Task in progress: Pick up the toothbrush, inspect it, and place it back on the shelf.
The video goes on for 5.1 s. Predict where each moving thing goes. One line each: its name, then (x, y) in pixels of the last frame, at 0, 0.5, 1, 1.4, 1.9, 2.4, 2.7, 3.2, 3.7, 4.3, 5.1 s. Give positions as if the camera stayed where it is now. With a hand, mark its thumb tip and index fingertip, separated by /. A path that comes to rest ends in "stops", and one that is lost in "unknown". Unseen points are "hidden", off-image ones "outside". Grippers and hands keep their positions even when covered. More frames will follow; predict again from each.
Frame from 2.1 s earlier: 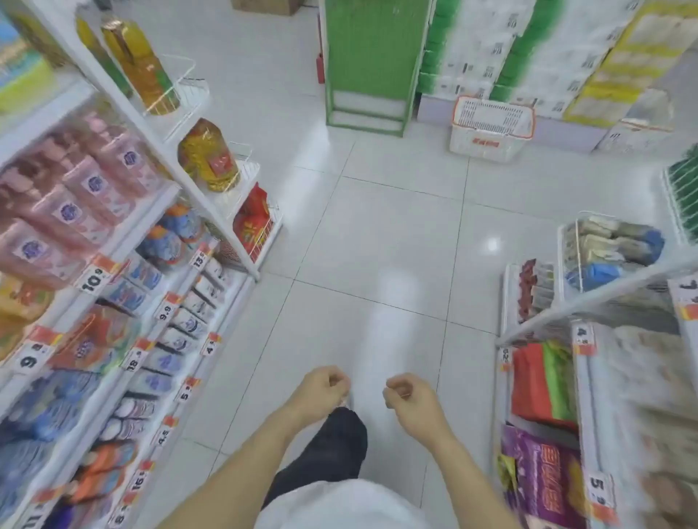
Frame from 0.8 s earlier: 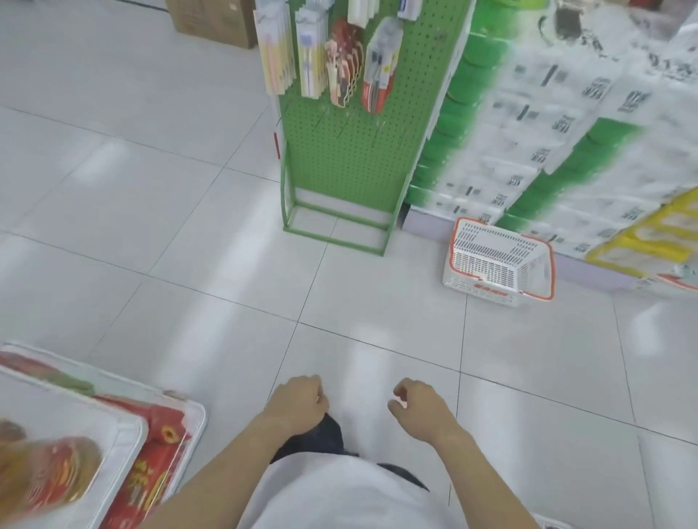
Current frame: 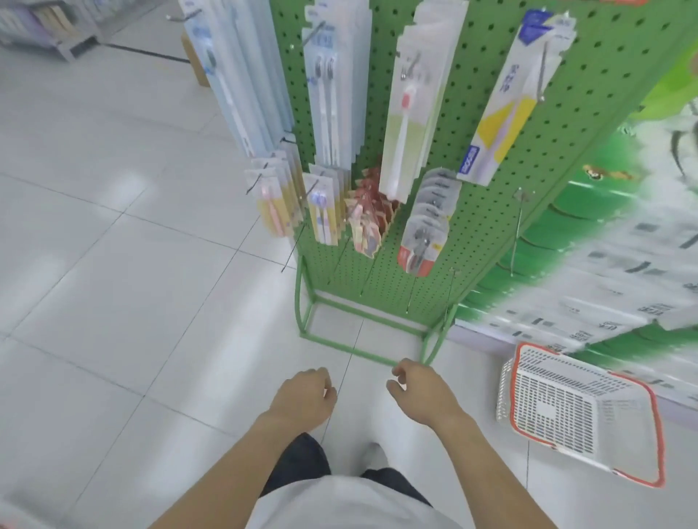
toothbrush in light blue pack: (227, 87) (227, 87) (227, 87) (232, 82) (203, 107) (230, 177) (250, 209) (256, 219) (235, 215) (229, 212) (214, 99)
left hand: (330, 384)/(326, 388) (339, 230)/(340, 228) (238, 114)/(216, 98) (223, 100)/(223, 96) (193, 122)/(202, 125) (227, 153)/(231, 133) (243, 168)/(259, 157) (241, 157)/(267, 170) (225, 164)/(253, 182) (219, 168)/(241, 168) (186, 52)/(204, 55)
right hand: (392, 380)/(396, 373) (371, 232)/(374, 228) (261, 128)/(269, 103) (226, 112)/(248, 95) (194, 134)/(203, 121) (219, 205)/(237, 186) (252, 228)/(267, 218) (259, 234)/(260, 231) (222, 237)/(233, 243) (232, 235)/(236, 239) (219, 140)/(242, 158)

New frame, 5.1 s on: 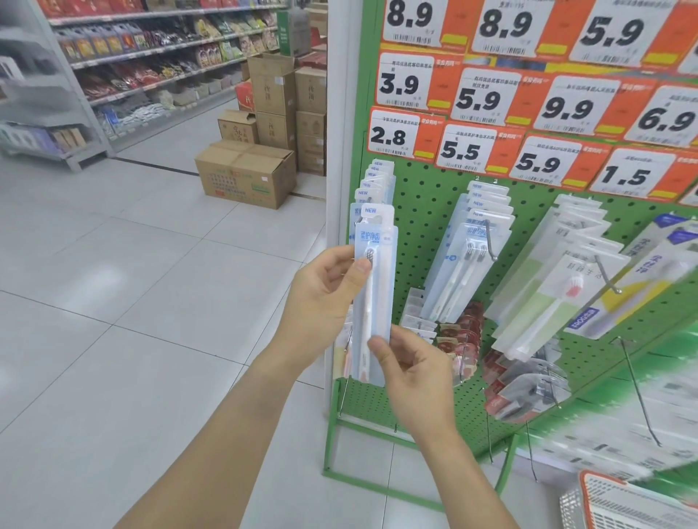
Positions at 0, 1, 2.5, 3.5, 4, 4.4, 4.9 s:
toothbrush in light blue pack: (373, 294) (354, 272) (362, 262) stops
toothbrush in light blue pack: hidden hidden (391, 234) (382, 421) (379, 432) (382, 407) (382, 368)
left hand: (365, 260)/(367, 253) (349, 243)/(351, 241) (363, 264)/(348, 238) (364, 349)/(368, 345) (344, 353)/(356, 355) (375, 380)/(377, 369) (398, 375)/(386, 352)
right hand: (374, 336)/(381, 345) (382, 295)/(383, 282) (395, 231)/(391, 222) (376, 394)/(386, 369) (381, 445)/(374, 414) (384, 420)/(383, 403) (396, 438)/(395, 433)

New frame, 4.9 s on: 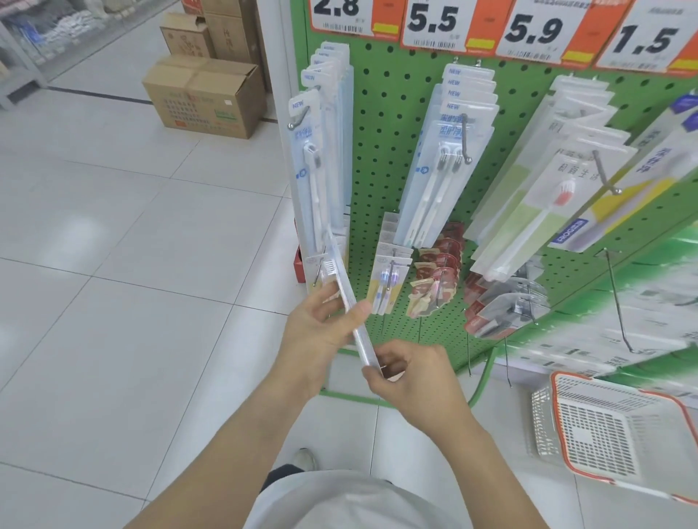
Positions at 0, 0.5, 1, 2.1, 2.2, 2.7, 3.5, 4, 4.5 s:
toothbrush in light blue pack: (313, 180) (313, 180) (313, 180) (313, 180) (313, 180) (313, 180) (327, 193) (309, 193) (305, 189)
toothbrush in light blue pack: (349, 300) (351, 325) (352, 341) (369, 325) (373, 301) (380, 185) (356, 185) hidden hidden
left hand: (365, 306)/(353, 283) (348, 310)/(369, 307) (340, 293)/(372, 312) (374, 305)/(372, 282) (370, 277)/(364, 263) (334, 173)/(281, 125) (312, 178)/(324, 176) (297, 176)/(309, 173) (289, 171)/(302, 177)
right hand: (366, 367)/(364, 363) (361, 366)/(365, 352) (360, 381)/(352, 373) (361, 356)/(355, 356) (360, 329)/(363, 336) (385, 218)/(379, 223) (366, 209)/(377, 225) (340, 163)/(337, 152) (329, 146)/(335, 147)

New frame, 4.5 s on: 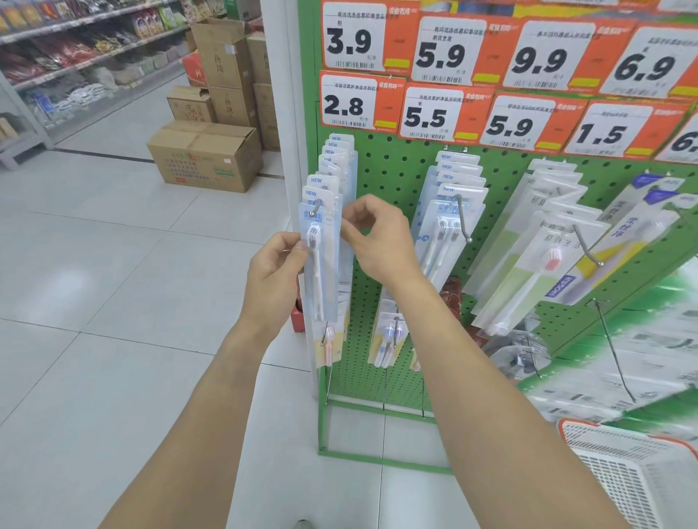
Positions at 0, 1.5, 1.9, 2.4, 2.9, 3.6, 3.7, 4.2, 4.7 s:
toothbrush in light blue pack: hidden (433, 422) (418, 443) (360, 421) (365, 416) (379, 395) (376, 395) (382, 356) (375, 245)
left hand: (302, 244)/(314, 249) (420, 355)/(422, 357) (398, 359)/(411, 373) (368, 368)/(372, 355) (372, 358)/(377, 349) (364, 328)/(388, 342) (375, 333)/(387, 343) (366, 325)/(381, 342) (333, 251)/(299, 225)
right hand: (338, 221)/(344, 221) (427, 372)/(392, 372) (408, 437)/(395, 423) (343, 446)/(346, 410) (336, 493)/(346, 424) (363, 421)/(372, 424) (358, 422)/(370, 425) (376, 380)/(380, 372) (376, 272)/(381, 271)

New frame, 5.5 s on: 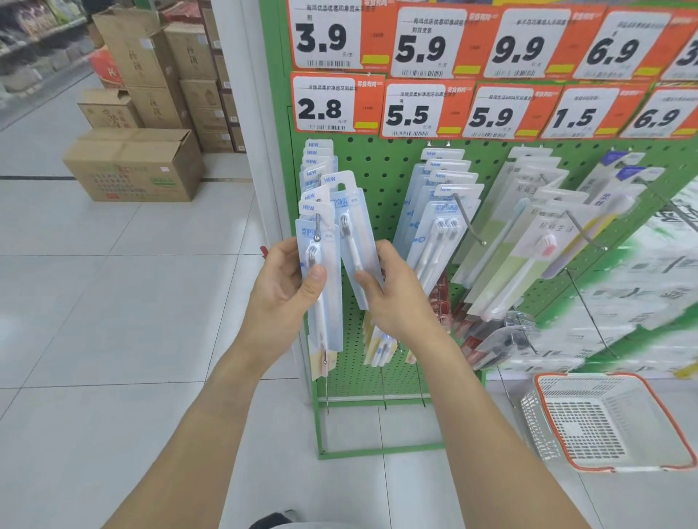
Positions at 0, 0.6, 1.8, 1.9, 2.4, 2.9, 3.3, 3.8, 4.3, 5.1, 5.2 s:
toothbrush in light blue pack: hidden hidden hidden hidden (338, 240) (368, 259) (372, 371) (405, 427) (435, 423) (432, 422) (434, 413)
left hand: (329, 266)/(318, 245) (343, 266)/(328, 241) (333, 273)/(314, 243) (333, 273)/(315, 244) (332, 270)/(315, 244) (333, 274)/(310, 242) (265, 344)/(261, 338) (407, 430)/(407, 437) (406, 453)/(435, 456) (403, 463)/(419, 481) (404, 462)/(423, 487)
right hand: (359, 267)/(361, 265) (363, 258)/(366, 256) (326, 216)/(335, 214) (326, 216)/(335, 215) (326, 213)/(339, 205) (343, 237)/(380, 225) (399, 332)/(413, 322) (442, 357)/(427, 357) (483, 370)/(473, 364) (483, 369)/(466, 348) (485, 374)/(465, 357)

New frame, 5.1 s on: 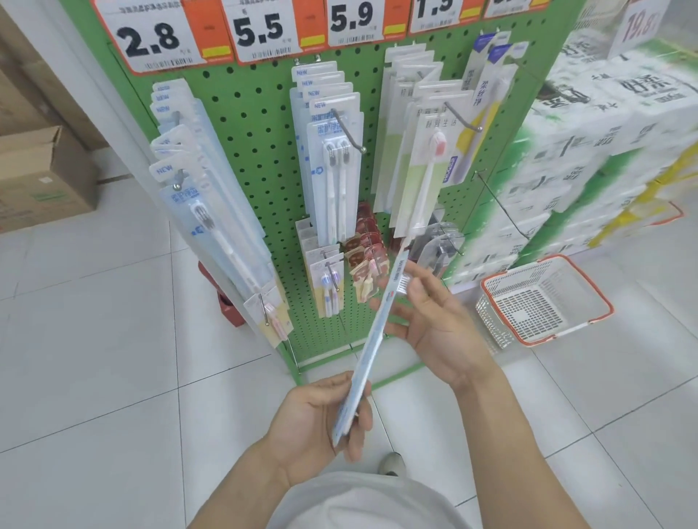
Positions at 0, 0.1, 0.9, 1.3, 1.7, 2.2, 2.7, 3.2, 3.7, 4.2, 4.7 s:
toothbrush in light blue pack: (216, 242) (216, 242) (216, 242) (216, 242) (199, 236) (197, 242) (194, 239) (201, 233) stops
toothbrush in light blue pack: (372, 344) (371, 335) (369, 308) (319, 253) (282, 192) (253, 190) (236, 184) hidden hidden hidden hidden
toothbrush in light blue pack: hidden hidden hidden hidden hidden hidden hidden hidden hidden (212, 144) (259, 213)
left hand: (354, 388)/(372, 397) (355, 387)/(377, 401) (356, 352)/(364, 352) (246, 306)/(251, 299) (242, 215)/(185, 182) (232, 217)/(223, 196) (233, 219)/(210, 188) (247, 227)/(181, 189) (247, 227)/(205, 191) (241, 233)/(207, 201) (235, 262)/(185, 211)
right hand: (406, 280)/(391, 267) (405, 283)/(390, 275) (374, 276)/(377, 260) (319, 243)/(326, 217) (266, 180)/(271, 158) (237, 183)/(238, 162) (213, 178)/(199, 150) (228, 176)/(206, 174) (228, 143)/(224, 129) (209, 123)/(209, 114) (249, 166)/(244, 161)

